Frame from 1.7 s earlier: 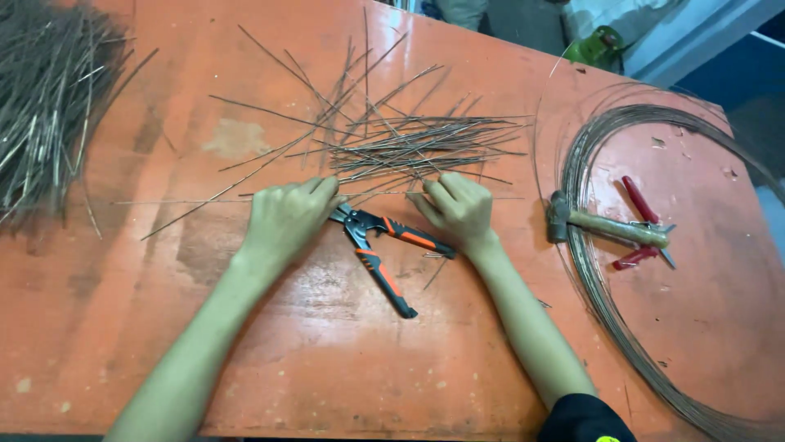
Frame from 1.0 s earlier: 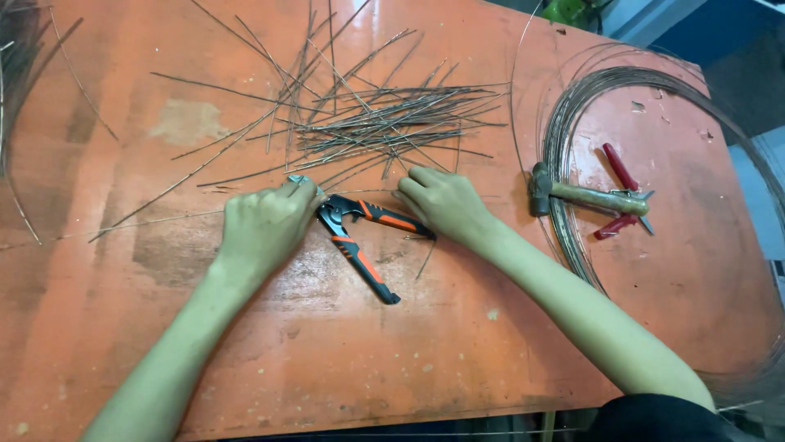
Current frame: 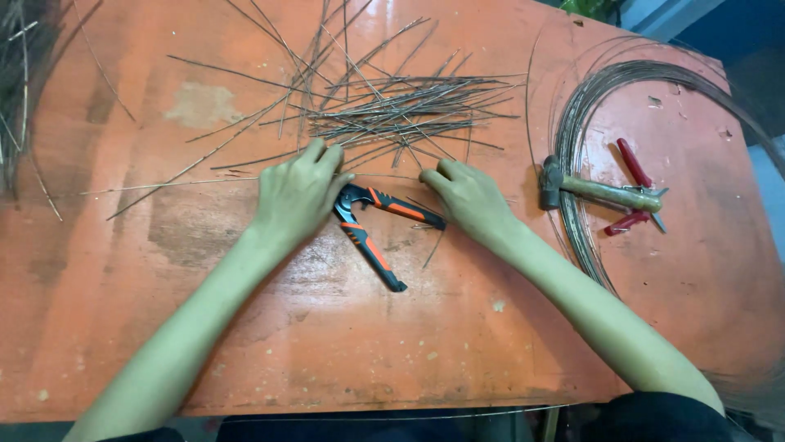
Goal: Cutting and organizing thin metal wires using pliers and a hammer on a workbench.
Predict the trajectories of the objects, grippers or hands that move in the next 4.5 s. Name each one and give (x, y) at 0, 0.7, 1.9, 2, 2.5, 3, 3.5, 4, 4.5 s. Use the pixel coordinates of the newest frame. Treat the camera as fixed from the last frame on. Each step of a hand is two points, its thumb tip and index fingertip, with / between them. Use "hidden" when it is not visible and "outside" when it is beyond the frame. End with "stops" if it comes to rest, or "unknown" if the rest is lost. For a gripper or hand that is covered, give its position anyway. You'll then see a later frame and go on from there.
wooden-handled hammer: (592, 192) (592, 192) (592, 192) (594, 190) (591, 193) (669, 214) (697, 251) (674, 275) (671, 278)
long thin wire strand: (362, 174) (442, 188) (490, 206) (490, 207) (493, 207) (519, 199) (549, 222) (560, 224) (546, 228)
left hand: (352, 178)/(335, 168) (497, 197)/(501, 173) (535, 224)/(538, 216) (537, 224)/(539, 214) (541, 228)/(542, 212) (562, 210)/(571, 205) (602, 241)/(610, 239) (620, 244)/(620, 242) (600, 241)/(603, 240)
right hand: (431, 185)/(430, 184) (545, 214)/(544, 207) (600, 225)/(607, 186) (606, 229)/(609, 190) (584, 196)/(575, 176) (645, 222)/(654, 200) (669, 259)/(674, 236) (658, 286)/(655, 265) (679, 229)/(669, 219)

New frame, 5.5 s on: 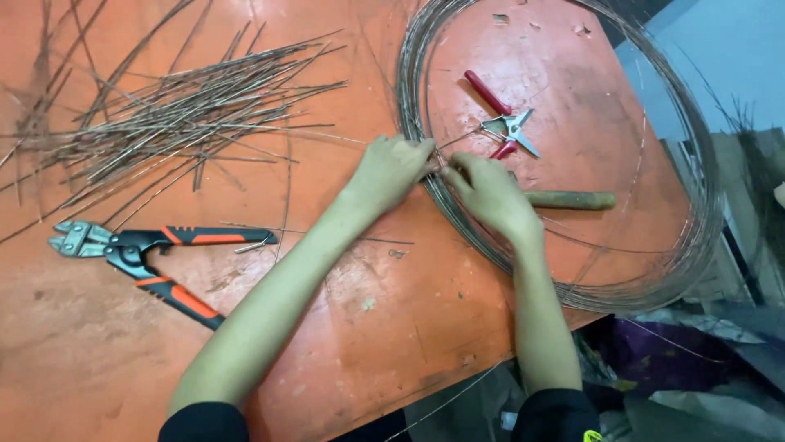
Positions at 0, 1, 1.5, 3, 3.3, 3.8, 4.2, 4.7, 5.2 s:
long thin wire strand: (374, 145) (303, 155) (191, 178) (95, 216) (63, 233) (50, 237) (26, 218) (63, 233) (76, 215)
left hand: (432, 170)/(428, 152) (357, 150)/(372, 156) (248, 169)/(264, 181) (84, 216)/(48, 220) (67, 230)/(31, 242) (73, 230)/(39, 249) (5, 217)/outside (74, 229)/(52, 241) (58, 220)/(38, 227)
right hand: (444, 172)/(447, 178) (444, 166)/(472, 186) (367, 164)/(386, 175) (241, 192)/(249, 193) (213, 192)/(240, 197) (168, 199)/(209, 205) (184, 172)/(204, 176) (184, 195)/(207, 196) (201, 178)/(209, 181)

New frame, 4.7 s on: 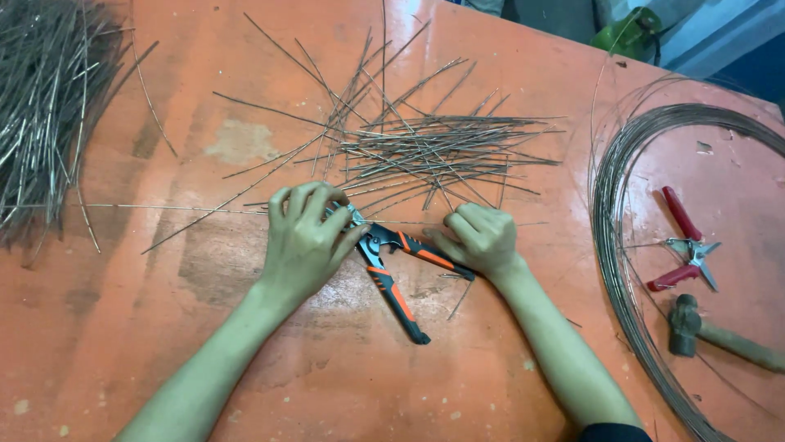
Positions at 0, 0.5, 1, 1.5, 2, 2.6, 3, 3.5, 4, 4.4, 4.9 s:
long thin wire strand: (350, 220) (348, 206) (345, 210) (350, 198) (343, 192) (374, 210) (359, 191) (355, 196) (361, 201) (355, 199) (354, 205)
left hand: (364, 222)/(345, 224) (346, 208)/(335, 210) (359, 217)/(332, 221) (352, 199)/(315, 217) (331, 200)/(300, 206) (382, 216)/(375, 214) (355, 192)/(348, 191) (354, 194)/(349, 195) (362, 200)/(361, 201) (353, 199)/(351, 198) (355, 203)/(347, 203)
right hand: (436, 221)/(452, 228) (434, 207)/(440, 212) (436, 213)/(448, 222) (420, 201)/(443, 209) (449, 194)/(448, 190) (433, 198)/(442, 204) (423, 193)/(426, 188) (424, 197)/(430, 195) (437, 197)/(443, 198) (429, 206)/(443, 212) (429, 211)/(443, 214)

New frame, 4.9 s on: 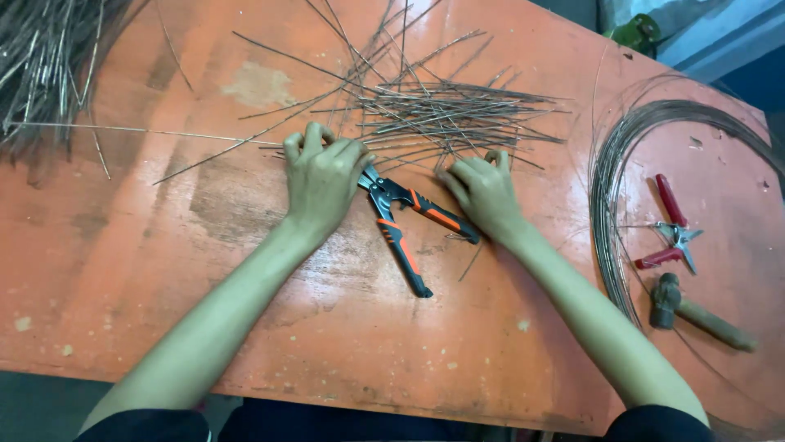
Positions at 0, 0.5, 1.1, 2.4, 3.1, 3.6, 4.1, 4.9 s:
long thin wire strand: (368, 158) (382, 170) (426, 182) (475, 227) (506, 229) (563, 216) (593, 253) (609, 293)
short curved wire piece: (476, 254) (476, 254) (476, 254) (555, 213) (569, 217) (528, 241) stops
left hand: (371, 153)/(363, 153) (388, 167)/(378, 165) (415, 184)/(419, 181) (500, 240)/(494, 248) (539, 247)/(527, 242) (591, 239)/(581, 238) (653, 311)/(656, 291) (685, 439)/(710, 385)
right hand: (440, 172)/(452, 177) (436, 187)/(445, 186) (473, 195)/(469, 190) (510, 250)/(511, 244) (567, 180)/(571, 166) (674, 245)/(676, 241) (674, 228)/(675, 223) (678, 274)/(671, 274)

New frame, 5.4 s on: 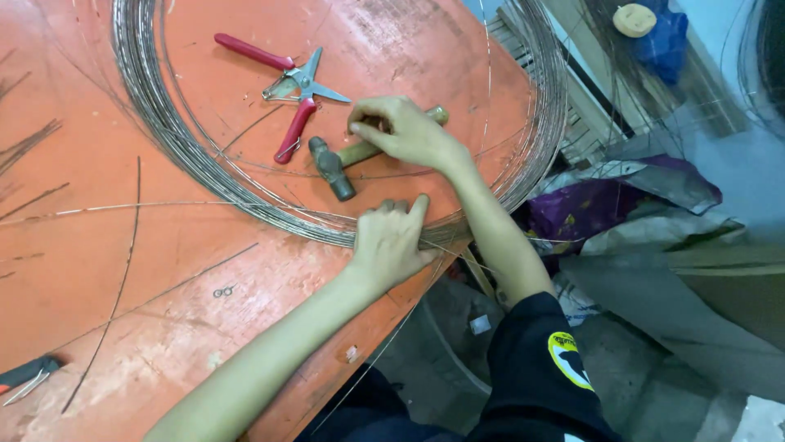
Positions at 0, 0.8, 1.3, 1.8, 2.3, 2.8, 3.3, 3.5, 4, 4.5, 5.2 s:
wooden-handled hammer: (368, 147) (368, 147) (368, 147) (368, 147) (368, 147) (370, 139) (414, 159) (416, 162) (421, 161) (428, 162) (428, 162)
long thin wire strand: (294, 211) (305, 205) (297, 212) (275, 222) (230, 233) (223, 205) (246, 208) (251, 212) (251, 211) (245, 206) (255, 149)
left hand: (438, 257)/(424, 201) (432, 246)/(429, 221) (428, 250)/(427, 232) (395, 257)/(395, 250) (367, 278)/(373, 264) (369, 263)/(381, 242) (363, 262)/(378, 236) (363, 262)/(378, 233) (359, 253)/(376, 220) (343, 221)/(346, 204) (322, 177)/(305, 160)
right hand: (351, 131)/(350, 132) (439, 167)/(442, 141) (456, 169)/(461, 146) (473, 139)/(486, 123) (435, 136)/(442, 82) (351, 159)/(344, 139) (385, 175)/(384, 154) (393, 183)/(392, 162) (402, 184)/(396, 163) (359, 218)/(361, 211) (386, 196)/(376, 180)

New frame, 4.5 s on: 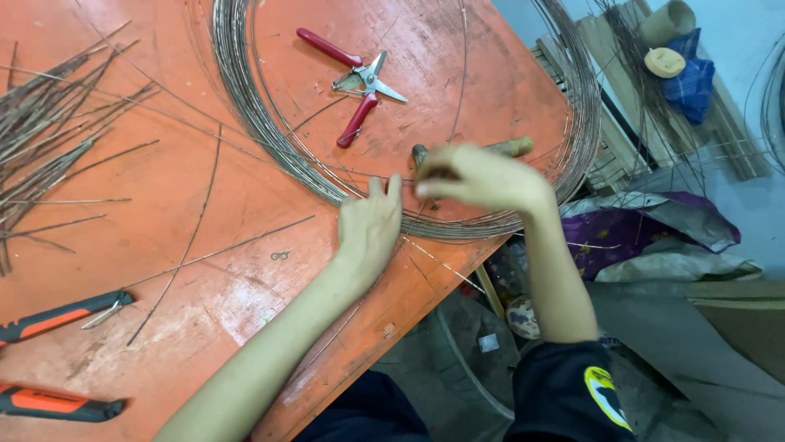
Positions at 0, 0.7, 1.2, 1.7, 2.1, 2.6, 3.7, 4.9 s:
long thin wire strand: (300, 179) (320, 125) (285, 88) (149, 91) outside outside outside outside
left hand: (387, 204)/(391, 188) (377, 158)/(364, 140) (348, 115)/(330, 100) (209, 95)/(212, 101) outside outside outside outside
right hand: (415, 192)/(414, 188) (433, 181)/(426, 166) (444, 174)/(436, 163) (367, 146)/(356, 137) (182, 141)/(165, 132) outside outside/(39, 224) outside

